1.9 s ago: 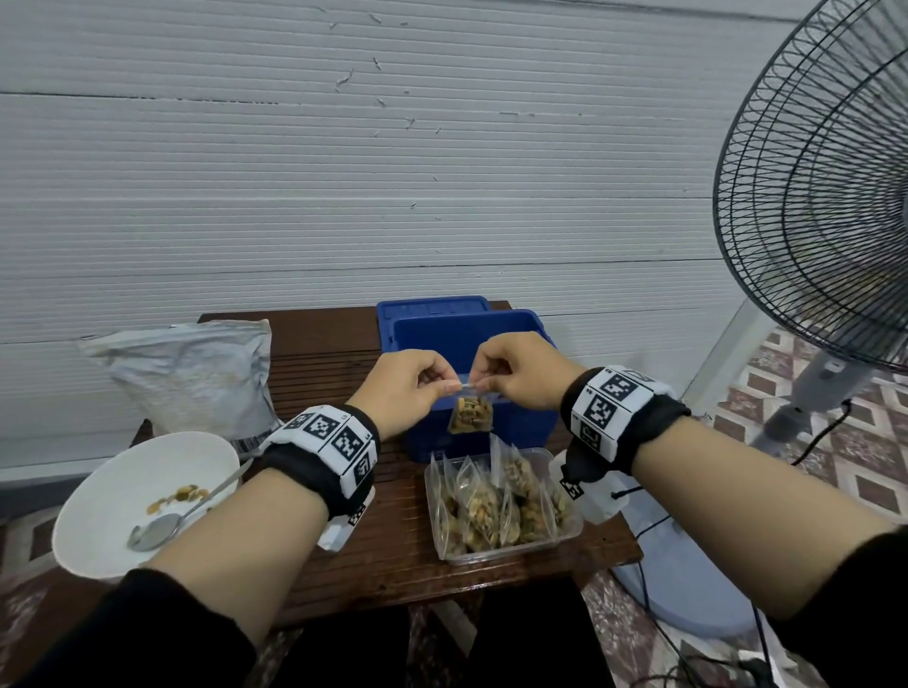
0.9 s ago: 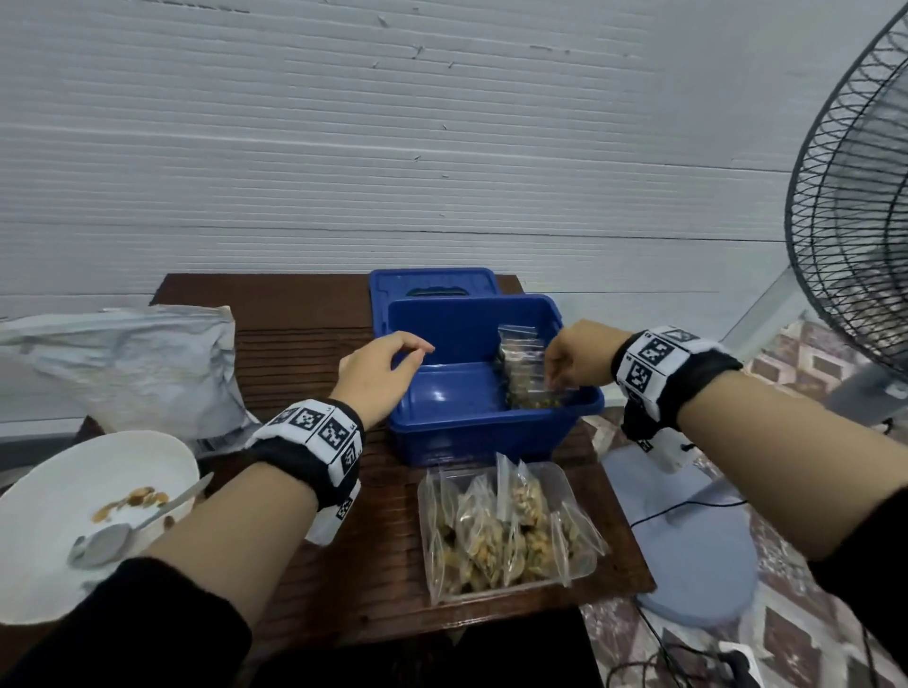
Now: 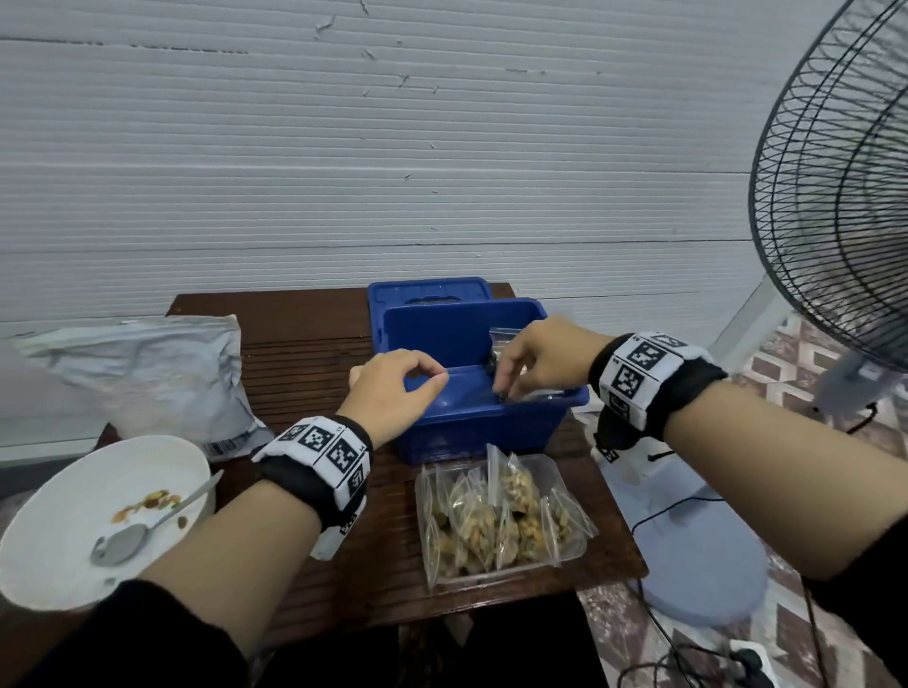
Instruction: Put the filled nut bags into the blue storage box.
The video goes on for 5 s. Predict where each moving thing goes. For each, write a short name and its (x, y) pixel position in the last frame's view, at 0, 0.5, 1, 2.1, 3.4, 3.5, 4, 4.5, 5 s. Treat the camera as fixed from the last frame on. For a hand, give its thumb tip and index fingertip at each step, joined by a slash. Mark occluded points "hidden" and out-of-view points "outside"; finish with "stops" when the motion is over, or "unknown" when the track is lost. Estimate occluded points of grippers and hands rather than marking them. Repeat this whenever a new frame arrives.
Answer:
small clear zip bag of nuts: hidden (475, 514) (463, 437) (459, 409) (476, 349) (471, 352) (471, 356) (469, 350) (466, 350)
left hand: (445, 373)/(447, 381) (450, 407)/(448, 416) (464, 408)/(449, 422) (457, 380)/(454, 386) (391, 324)/(378, 303) (392, 326)/(380, 303) (388, 328)/(375, 300) (389, 328)/(375, 300) (394, 340)/(376, 305)
right hand: (508, 399)/(497, 394) (472, 488)/(459, 497) (474, 410)/(474, 412) (478, 386)/(480, 386) (484, 328)/(477, 331) (479, 329)/(471, 335) (474, 325)/(466, 332) (468, 320)/(465, 323) (460, 380)/(452, 379)

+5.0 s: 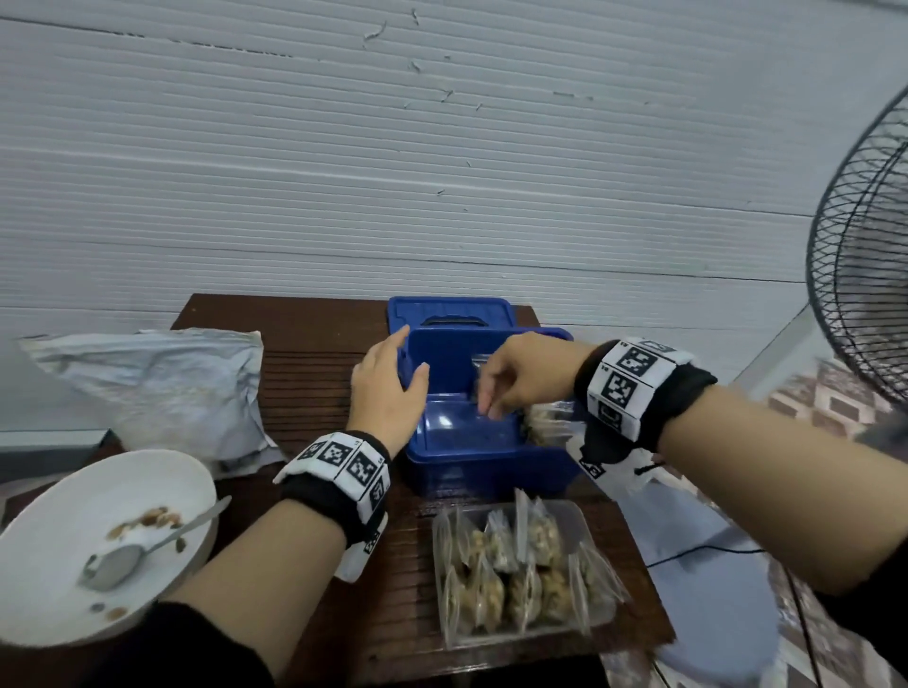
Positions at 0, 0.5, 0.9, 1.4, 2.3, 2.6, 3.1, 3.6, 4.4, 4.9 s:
small clear zip bag of nuts: hidden (542, 550) (544, 526) (512, 510) (500, 493) (500, 493) (518, 453) (498, 381) (484, 390) (487, 394)
left hand: (421, 369)/(405, 329) (463, 439)/(462, 418) (524, 517)/(511, 524) (501, 464)/(497, 477) (484, 451)/(476, 463) (489, 447)/(483, 459) (478, 416)/(471, 432) (407, 372)/(406, 352) (421, 364)/(409, 333) (442, 374)/(421, 342)
right hand: (490, 419)/(482, 417) (535, 507)/(509, 511) (549, 484)/(537, 487) (541, 473)/(532, 451) (522, 459)/(524, 430) (516, 452)/(514, 427) (523, 416)/(528, 419) (514, 351)/(504, 354) (503, 363)/(498, 363) (496, 371)/(491, 368)

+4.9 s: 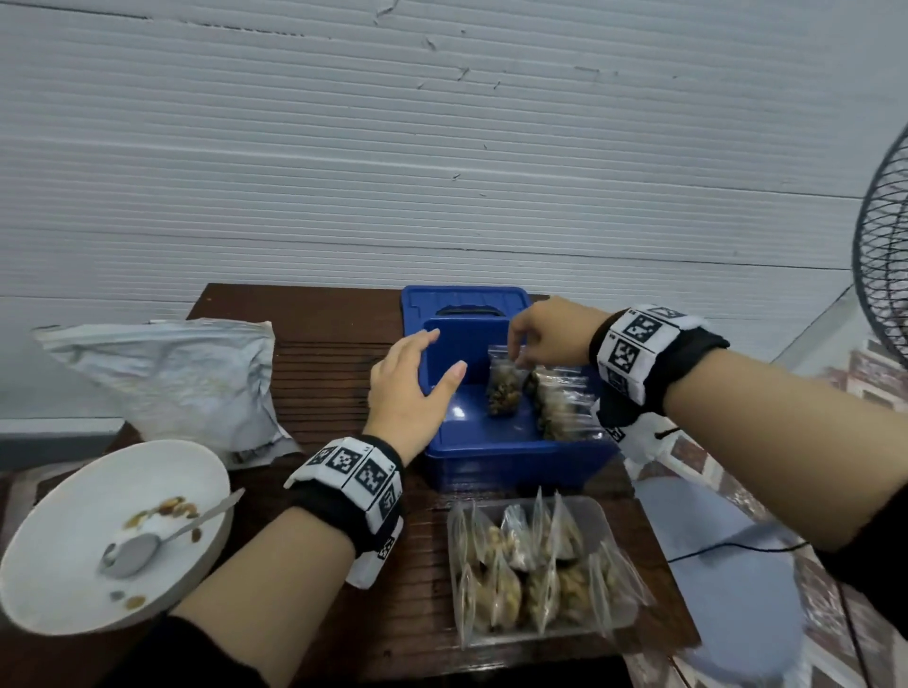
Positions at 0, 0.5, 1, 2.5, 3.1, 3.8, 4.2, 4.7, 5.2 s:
small clear zip bag of nuts: (621, 582) (621, 582) (619, 594) (575, 531) (576, 525) (585, 447) (555, 387) (511, 388) (506, 395)
left hand: (458, 366)/(436, 332) (570, 481)/(560, 479) (585, 539)/(574, 550) (574, 490)/(565, 492) (558, 482)/(555, 461) (484, 406)/(484, 405) (440, 375)/(418, 346) (436, 369)/(413, 337) (435, 371)/(414, 339)
right hand: (514, 363)/(509, 360) (579, 482)/(581, 483) (622, 586)/(622, 570) (596, 488)/(616, 463) (574, 496)/(593, 457) (596, 400)/(565, 387) (552, 353)/(541, 357) (518, 376)/(505, 382) (508, 371)/(506, 371)

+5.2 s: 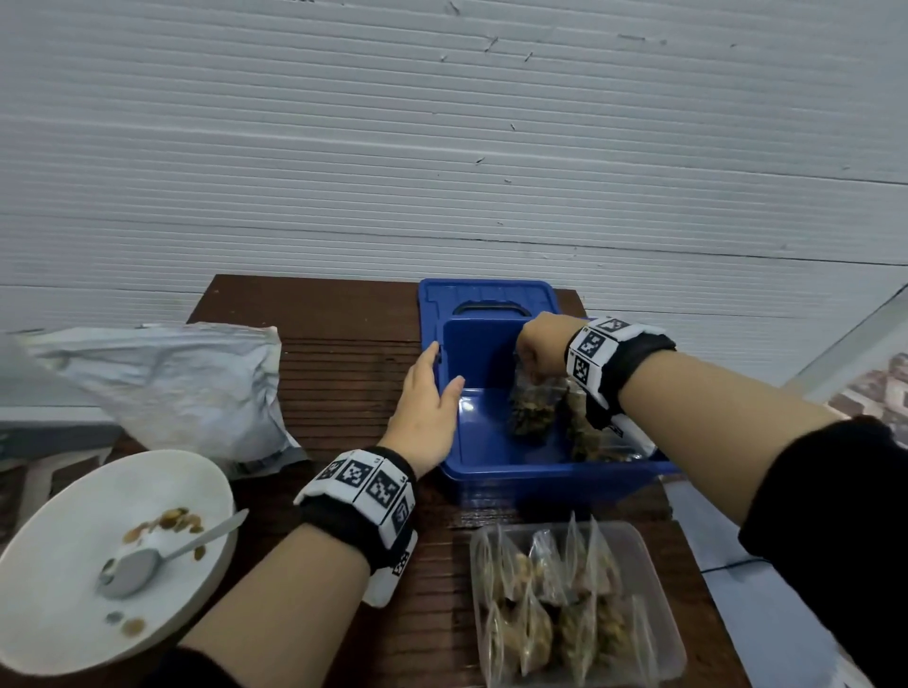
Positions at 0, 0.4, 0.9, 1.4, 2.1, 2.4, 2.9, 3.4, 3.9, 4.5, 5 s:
small clear zip bag of nuts: (535, 407) (539, 408) (563, 443) stops
small clear zip bag of nuts: (627, 637) (627, 637) (627, 637) (627, 637) (636, 574) (599, 545) (581, 538) (584, 546) (590, 560) (584, 539) (573, 421)
left hand: (457, 379)/(434, 343) (459, 378)/(434, 344) (457, 393)/(437, 362) (508, 470)/(475, 410) (583, 510)/(577, 473) (594, 494)/(612, 505) (574, 479)/(580, 476) (568, 496)/(577, 496) (563, 497)/(584, 497) (550, 468)/(550, 459) (451, 374)/(429, 346)
right hand: (536, 378)/(534, 377) (539, 359)/(538, 356) (581, 452)/(596, 455) (623, 630)/(663, 632) (661, 535)/(646, 543) (638, 498)/(623, 503) (629, 501)/(668, 494) (625, 520)/(672, 516) (620, 524)/(669, 513) (605, 479)/(585, 464) (581, 375)/(573, 377)

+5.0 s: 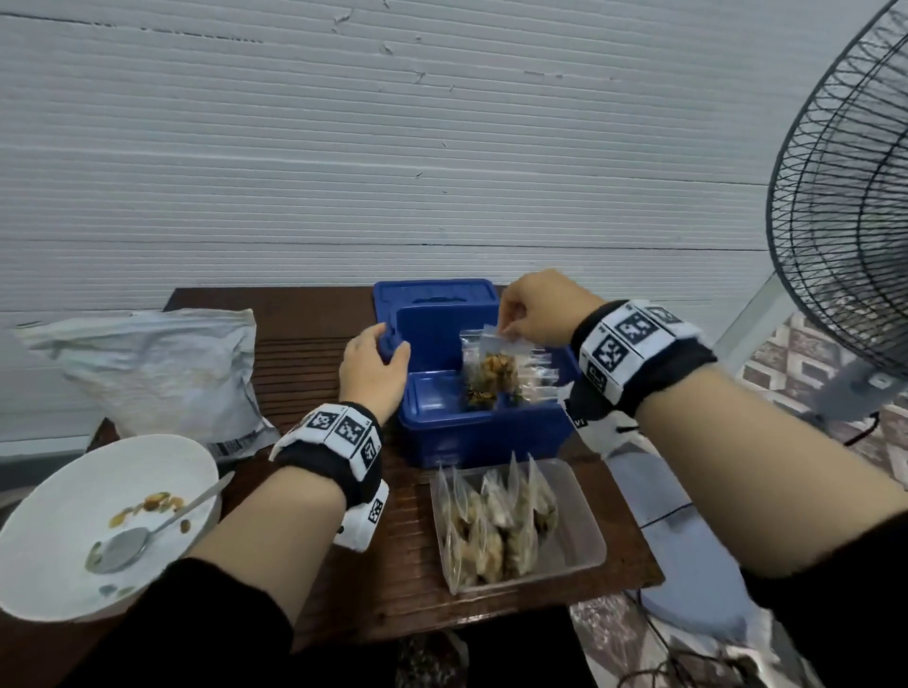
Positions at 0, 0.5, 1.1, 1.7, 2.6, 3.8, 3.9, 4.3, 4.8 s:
small clear zip bag of nuts: (501, 365) (479, 382) (483, 381) (495, 385) (495, 385) (495, 385) (495, 385) (495, 385) hidden
small clear zip bag of nuts: (541, 496) (541, 496) (541, 496) (541, 496) (550, 472) (514, 459) (507, 454) (534, 392) (502, 382)
left hand: (404, 345)/(384, 326) (418, 345)/(390, 314) (418, 344)/(390, 314) (437, 365)/(417, 330) (520, 435)/(525, 408) (507, 428)/(509, 428) (507, 428)/(506, 427) (453, 376)/(450, 379) (406, 352)/(423, 339)
right hand: (506, 331)/(501, 334) (490, 361)/(482, 369) (479, 349)/(473, 349) (503, 445)/(505, 443) (571, 454)/(560, 459) (529, 437)/(539, 440) (517, 446)/(532, 447) (533, 369)/(536, 369) (508, 356)/(501, 360)

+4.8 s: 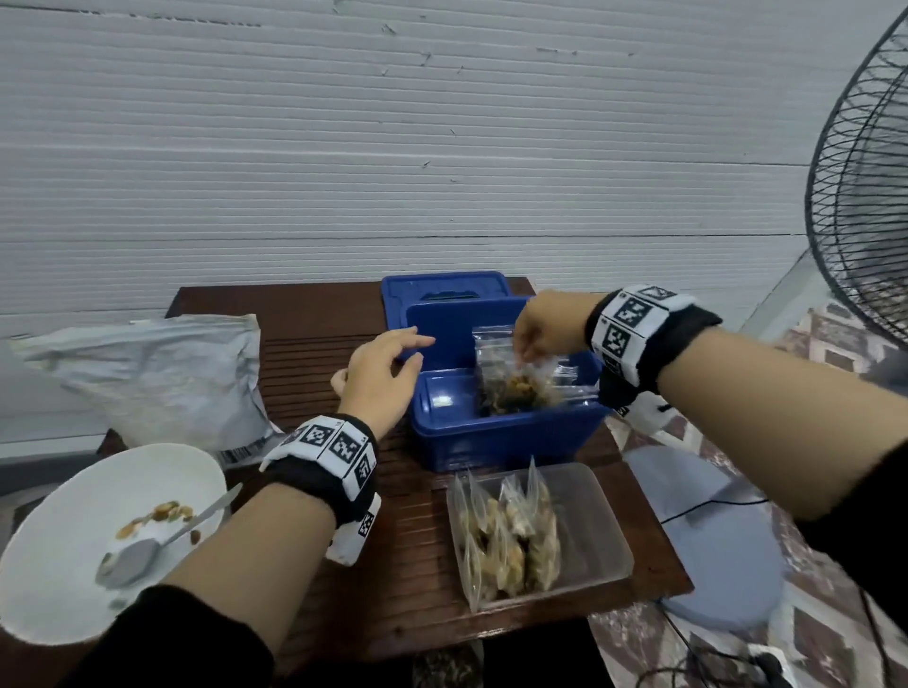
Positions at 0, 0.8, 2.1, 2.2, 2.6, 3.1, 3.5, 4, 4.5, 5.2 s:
small clear zip bag of nuts: (545, 559) (545, 559) (546, 549) (549, 549) (559, 546) (553, 538) (562, 544) (561, 548) (566, 551) (586, 392)
left hand: (418, 355)/(435, 341) (426, 341)/(440, 335) (554, 546)/(541, 563) (552, 539)/(544, 555) (575, 524)/(571, 533) (547, 513)/(544, 508) (551, 517)/(552, 509) (564, 524)/(559, 508) (565, 529)/(548, 514) (429, 386)/(442, 388)
right hand: (525, 357)/(517, 362) (515, 376)/(507, 385) (562, 521)/(544, 514) (563, 524)/(545, 515) (592, 521)/(587, 524) (592, 519)/(594, 523) (598, 521)/(605, 532) (581, 528)/(587, 527) (574, 529)/(580, 538) (597, 360)/(597, 364)

